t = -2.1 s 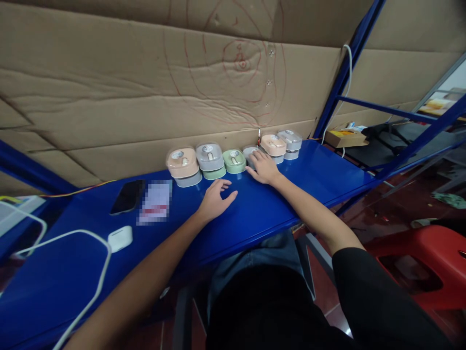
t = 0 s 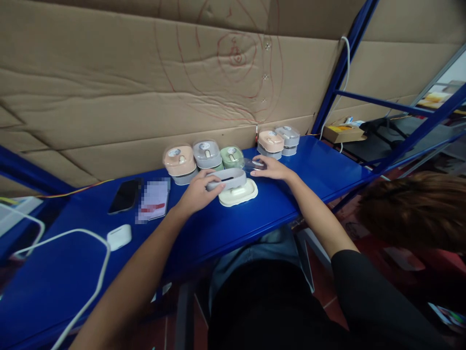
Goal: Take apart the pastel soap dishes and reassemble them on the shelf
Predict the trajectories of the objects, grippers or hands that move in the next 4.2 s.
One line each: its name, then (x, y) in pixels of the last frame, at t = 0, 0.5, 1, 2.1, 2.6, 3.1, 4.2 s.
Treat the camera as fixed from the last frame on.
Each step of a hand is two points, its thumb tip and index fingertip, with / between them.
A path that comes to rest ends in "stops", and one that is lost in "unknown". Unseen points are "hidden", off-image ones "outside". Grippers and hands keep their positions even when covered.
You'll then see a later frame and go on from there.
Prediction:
clear soap dish lid: (254, 164) (252, 169) (251, 171) (254, 156) (244, 177) (239, 183) (253, 155)
grey soap dish tray: (227, 179) (210, 184) (201, 190) (244, 188) (241, 190) (238, 189) (253, 160)
cream soap dish base: (238, 193) (238, 193) (238, 193) (238, 193) (246, 199) (243, 198) hidden
left hand: (223, 185)/(221, 186) (215, 191)/(201, 191) (206, 202)/(191, 200) (243, 202)/(243, 182) (241, 205)/(227, 170) (241, 202)/(229, 173) (236, 194)/(230, 175)
right hand: (249, 175)/(250, 162) (251, 180)/(249, 164) (252, 184)/(249, 165) (250, 166)/(254, 155) (248, 191)/(241, 169) (241, 200)/(233, 175) (247, 168)/(264, 152)

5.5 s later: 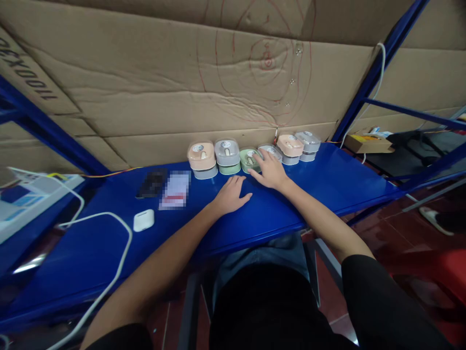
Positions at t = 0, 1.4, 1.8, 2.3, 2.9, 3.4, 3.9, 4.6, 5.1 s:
clear soap dish lid: (250, 158) (272, 166) (278, 166) (277, 172) (277, 165) (271, 164) (265, 172) (256, 187) (257, 178)
green soap dish tray: (250, 163) (257, 189) (253, 183) (237, 175) (247, 178) (261, 189) (260, 190) (256, 191) (257, 183)
left hand: (250, 194)/(248, 179) (253, 203)/(254, 181) (250, 193)/(251, 186) (237, 185)/(230, 182) (246, 188)/(241, 182) (257, 202)/(253, 179) (259, 206)/(248, 171) (257, 206)/(248, 174) (245, 190)/(241, 174)
right hand: (248, 169)/(252, 156) (267, 178)/(263, 161) (269, 175)/(270, 160) (273, 186)/(269, 165) (269, 177)/(270, 158) (265, 176)/(262, 157) (263, 187)/(254, 163) (257, 202)/(242, 178) (258, 199)/(256, 166)

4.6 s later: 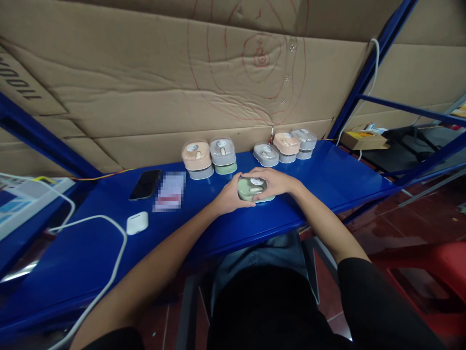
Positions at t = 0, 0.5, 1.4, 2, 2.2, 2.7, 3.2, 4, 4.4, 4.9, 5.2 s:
clear soap dish lid: (253, 186) (253, 177) (262, 144) (267, 142) stops
green soap dish tray: (253, 191) (253, 182) (261, 149) (268, 148) stops
cream soap dish base: (258, 201) (254, 191) hidden hidden hidden hidden hidden hidden hidden hidden hidden
clear soap dish lid: (222, 149) (222, 149) (222, 149) (222, 149) (222, 150) (244, 145) (247, 176) (253, 172) (265, 168) (267, 168) (268, 172)
grey soap dish tray: (223, 156) (223, 156) (223, 156) (223, 156) (222, 156) (244, 150) (248, 181) (252, 190) (251, 185) (239, 177) (236, 177)
cream soap dish base: hidden hidden hidden hidden hidden (240, 156) (250, 187) (257, 196) stops
left hand: (254, 205)/(245, 173) (242, 189)/(238, 173) (243, 191)/(240, 174) (243, 191)/(243, 181) (243, 191)/(243, 186) (235, 175)/(234, 172) (246, 185)/(238, 172) (251, 203)/(242, 169) (250, 194)/(249, 189) (239, 180)/(234, 181) (237, 182)/(233, 182)
right hand: (254, 201)/(239, 178) (255, 198)/(253, 165) (256, 149)/(270, 137) (231, 167)/(226, 139) (230, 168)/(219, 145) (251, 160)/(249, 140) (257, 192)/(250, 172) (259, 180)/(256, 170) (261, 177)/(262, 165) (264, 176)/(266, 165) (268, 185)/(266, 165)

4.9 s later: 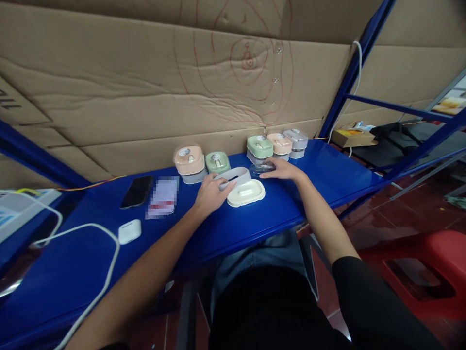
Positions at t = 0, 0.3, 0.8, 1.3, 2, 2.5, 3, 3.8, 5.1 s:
clear soap dish lid: (261, 169) (262, 172) (263, 168) (256, 173) (245, 182) (244, 182) (243, 185) (246, 166) (240, 156)
grey soap dish tray: (234, 179) (230, 179) (245, 185) (246, 187) (245, 188) (244, 189) (244, 190) (247, 172) (241, 161)
cream soap dish base: (246, 193) (246, 193) (246, 193) (246, 193) (246, 193) (250, 198) (249, 198) (248, 182) hidden
left hand: (233, 183)/(229, 183) (232, 184)/(228, 185) (242, 193)/(241, 189) (246, 200)/(242, 192) (246, 202)/(230, 169) (245, 203)/(231, 172) (245, 203)/(233, 174) (239, 193)/(238, 190) (218, 176)/(217, 172)
right hand: (259, 177)/(261, 166) (263, 186)/(260, 166) (261, 181)/(260, 164) unknown

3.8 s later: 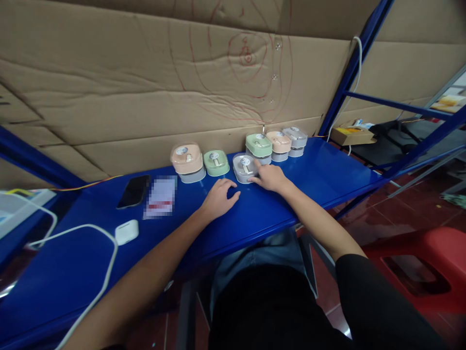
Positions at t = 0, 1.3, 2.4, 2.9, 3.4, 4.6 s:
clear soap dish lid: (245, 164) (238, 154) stops
grey soap dish tray: (245, 170) (235, 161) stops
clear soap dish lid: (216, 159) (215, 162) (265, 165) (269, 170) stops
green soap dish tray: (216, 165) (216, 167) (244, 191) (228, 173) (221, 176) (250, 190)
left hand: (238, 191)/(237, 189) (217, 175)/(215, 171) (244, 206)/(245, 191) (230, 182)/(226, 181) (228, 184)/(219, 182) (249, 205)/(248, 192)
right hand: (248, 178)/(254, 161) (220, 185)/(216, 168) (266, 178)/(262, 161) (271, 183)/(264, 161) (270, 185)/(262, 164) (267, 181)/(262, 165)

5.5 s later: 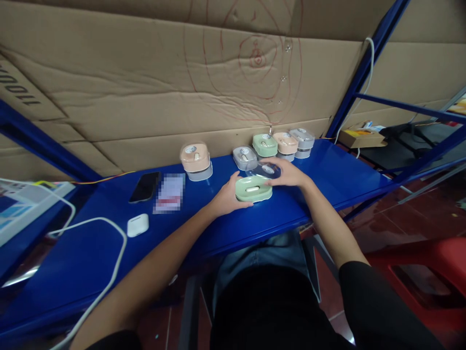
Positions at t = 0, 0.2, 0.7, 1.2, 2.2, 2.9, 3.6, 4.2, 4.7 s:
clear soap dish lid: (266, 170) (252, 184) (252, 187) (250, 178) (242, 145) stops
green soap dish tray: (253, 189) (252, 190) (252, 192) (250, 183) (240, 151) stops
cream soap dish base: (258, 199) (256, 200) (256, 201) (251, 192) hidden hidden hidden hidden hidden
left hand: (252, 205)/(242, 170) (252, 206)/(240, 168) (251, 206)/(244, 172) (244, 194)/(235, 169) (242, 191)/(241, 184) (242, 192)/(242, 184) (225, 175)/(220, 157) (212, 167)/(201, 152) (209, 169)/(198, 150)
right hand: (262, 186)/(257, 164) (256, 201)/(243, 177) (255, 203)/(240, 181) (255, 195)/(248, 168) (237, 153)/(248, 142) (237, 150)/(248, 142) (238, 151)/(243, 139) (236, 154)/(237, 150) (237, 153)/(238, 150)

